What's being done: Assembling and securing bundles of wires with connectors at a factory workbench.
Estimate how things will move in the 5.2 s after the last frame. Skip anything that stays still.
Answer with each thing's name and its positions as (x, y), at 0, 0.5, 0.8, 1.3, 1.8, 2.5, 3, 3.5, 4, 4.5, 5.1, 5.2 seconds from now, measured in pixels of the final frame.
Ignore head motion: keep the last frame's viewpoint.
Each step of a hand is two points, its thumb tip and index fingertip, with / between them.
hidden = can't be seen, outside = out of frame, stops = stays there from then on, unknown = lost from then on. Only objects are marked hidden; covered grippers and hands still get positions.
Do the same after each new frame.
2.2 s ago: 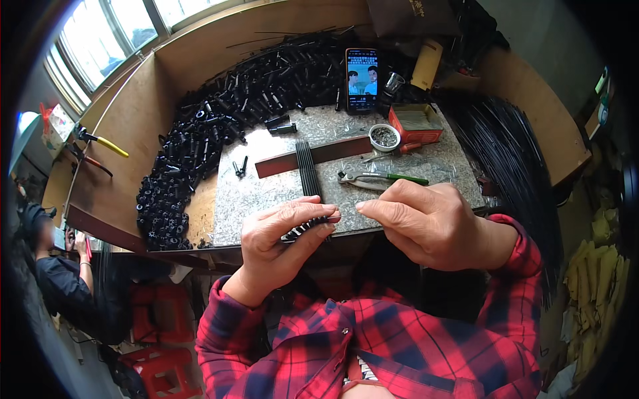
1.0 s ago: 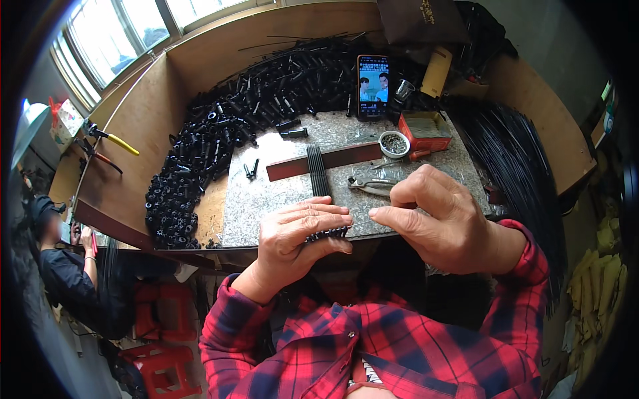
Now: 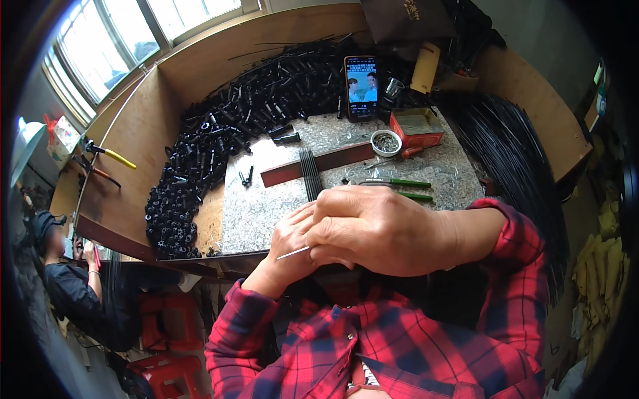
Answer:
bundle of black umbrella ribs: (313, 188) (327, 141) (326, 176) (311, 229) (397, 154) (341, 231) (342, 239) (337, 249) (333, 250) (333, 250) (334, 258) (335, 259)
thin silver tie wire: (295, 252) (335, 246) (368, 240) hidden hidden hidden hidden hidden hidden (310, 222) stops
left hand: (347, 260)/(338, 228) (343, 229)/(347, 190) (333, 202)/(336, 199) (264, 223)/(277, 216) (351, 278)/(359, 269) (341, 230)/(321, 170) (334, 229)/(330, 185) (376, 311)/(355, 217) (220, 185)/(220, 180) (217, 181)/(216, 183) (281, 197)/(287, 191) (284, 195)/(290, 190)
right hand: (325, 257)/(313, 241) (320, 54)/(331, 53) outside (332, 238)/(313, 240) (362, 177)/(359, 190) (330, 276)/(336, 266) (332, 287)/(334, 274) (328, 251)/(326, 252) (323, 245)/(328, 251) stops

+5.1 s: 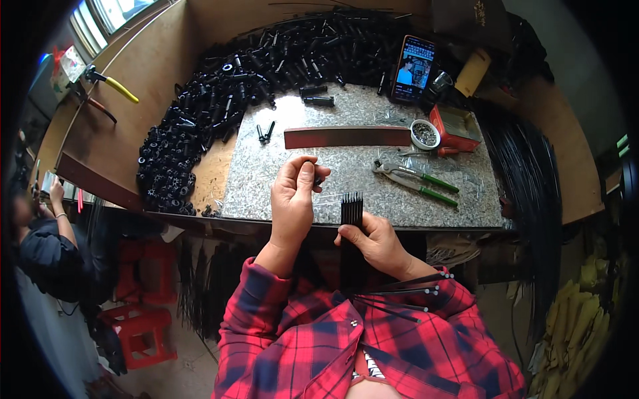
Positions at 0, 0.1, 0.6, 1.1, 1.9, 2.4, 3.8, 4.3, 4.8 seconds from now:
small black notched connector: (318, 181) (319, 181) (321, 183) (299, 189) (314, 183) (320, 184) stops
left hand: (310, 164)/(316, 159) (314, 163)/(320, 159) (311, 164)/(320, 160) (321, 187)/(317, 172) (308, 180)/(314, 163) (314, 182)/(318, 165) stops

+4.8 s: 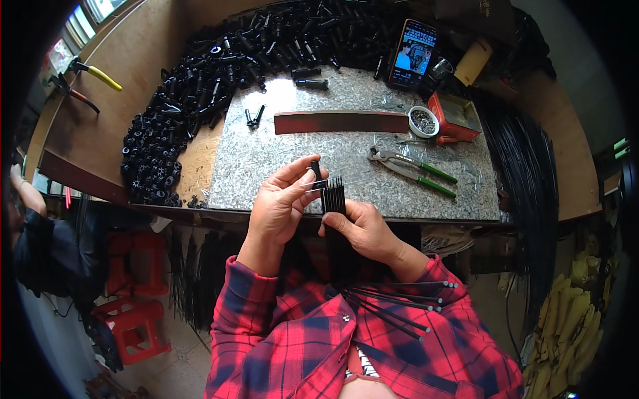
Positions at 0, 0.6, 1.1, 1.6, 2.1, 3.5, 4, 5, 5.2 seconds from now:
thin silver tie wire: (316, 185) (311, 187) (334, 185) (318, 195) (320, 193) (322, 187) (327, 185) (336, 187) (333, 186)
black plastic runner sleeve: (312, 85) (312, 85) (312, 85) (312, 85) (312, 85) (305, 82) (324, 120) (333, 155) (327, 157)
left hand: (308, 175)/(314, 157) (311, 198)/(314, 175) (316, 195)/(315, 176) (319, 202)/(320, 178) (306, 196)/(324, 185) (309, 187)/(334, 179) (315, 185)/(340, 176) (326, 190)/(355, 199) (323, 188)/(354, 199)
right hand: (326, 216)/(326, 228) (323, 218)/(323, 222) (323, 223)/(319, 213) (329, 228)/(326, 220) (323, 228)/(320, 224) (310, 90)/(309, 84) (326, 120)/(318, 94) (329, 165)/(336, 128) (323, 167)/(331, 130)

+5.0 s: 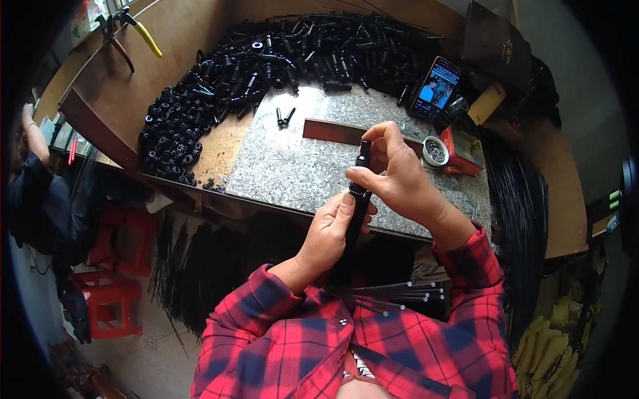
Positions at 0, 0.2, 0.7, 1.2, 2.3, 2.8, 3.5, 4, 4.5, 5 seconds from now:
bundle of black umbrella ribs: (350, 237) (349, 238) (342, 234) (347, 235) (334, 241) (327, 232) (317, 232) (313, 232) (311, 234) (293, 231)
thin silver tie wire: (357, 194) (355, 192) (345, 188) hidden hidden hidden (322, 180) (318, 178) (323, 178) hidden
black plastic runner sleeve: (362, 164) (356, 164) (358, 161) (365, 165) (354, 166) (346, 164) (326, 159) (319, 154) (316, 158) (285, 151)
left hand: (350, 194)/(371, 208) (347, 192)/(370, 207) (336, 187)/(358, 195) (342, 190)/(362, 199) (322, 193)/(341, 184) (323, 191)/(341, 180) (302, 182)/(325, 171) (301, 180)/(322, 167) (302, 174)/(317, 166) (243, 176)/(265, 169)
right hand: (355, 172)/(367, 141) (351, 173)/(363, 142) (350, 186)/(361, 142) (353, 204)/(353, 186) (336, 210)/(330, 218) (332, 202)/(322, 205) (321, 200)/(321, 211) (314, 194)/(317, 208) (312, 200)/(314, 210) (291, 193)/(294, 196)

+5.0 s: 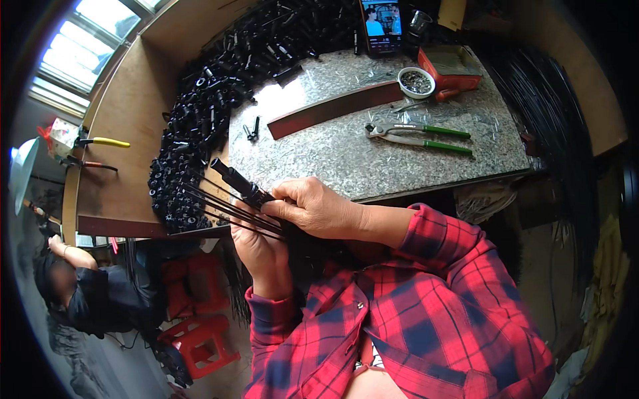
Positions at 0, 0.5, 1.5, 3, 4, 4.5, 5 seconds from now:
bundle of black umbrella ribs: (291, 237) (267, 238) (258, 244) (259, 250) (239, 243) (253, 231) (267, 235)
thin silver tie wire: hidden hidden hidden hidden hidden (262, 223) (284, 228)
black plastic runner sleeve: (235, 180) (222, 193) (211, 208) (206, 229) (220, 234) (229, 217) (251, 225)
green-handled pincers: (416, 136) (416, 136) (416, 136) (416, 136) (416, 136) (415, 136) (380, 173)
left hand: (229, 209)/(245, 193) (248, 212)/(240, 200) (229, 224)/(232, 216) (239, 225)/(220, 218) (259, 223)/(241, 218) (272, 211)/(266, 216) (297, 223)/(280, 224)
right hand: (265, 209)/(275, 207) (256, 219)/(276, 214) (249, 230)/(266, 225) (247, 234)/(258, 230) (335, 206)/(335, 184) (425, 153)/(435, 136) (398, 190)/(417, 177)

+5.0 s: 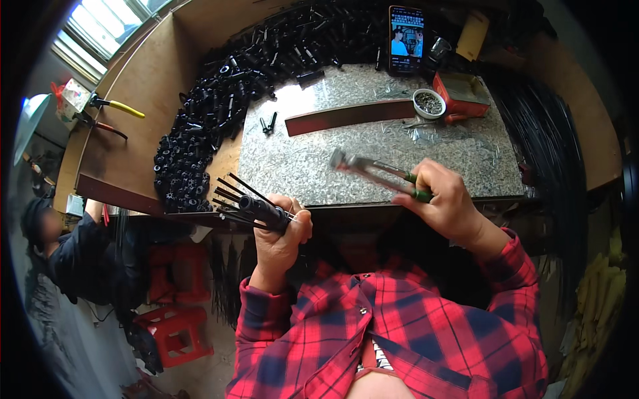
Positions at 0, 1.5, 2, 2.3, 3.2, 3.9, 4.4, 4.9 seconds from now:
bundle of black umbrella ribs: (275, 221) (287, 222) (279, 217) (277, 220) (301, 217) (266, 215) (281, 215) (286, 211)
black plastic runner sleeve: (261, 209) (261, 221) (265, 207) (266, 207) (298, 207) (257, 209) (276, 208) (280, 203)
green-handled pincers: (389, 178) (367, 240) (357, 228) (354, 229) (372, 219) (387, 183) (369, 191) (372, 202)
left hand: (306, 213)/(288, 212) (314, 255)/(307, 196) (304, 245)/(299, 193) (304, 248)/(301, 192) (350, 242)/(310, 207) (275, 234)/(289, 215) (326, 232)/(299, 211) (330, 226)/(305, 211)
right hand: (403, 197)/(421, 188) (386, 262)/(369, 240) (375, 250)/(368, 234) (371, 254)/(364, 243) (413, 219)/(391, 189) (409, 204)/(427, 193) (402, 187)/(406, 171) (406, 203)/(422, 198)

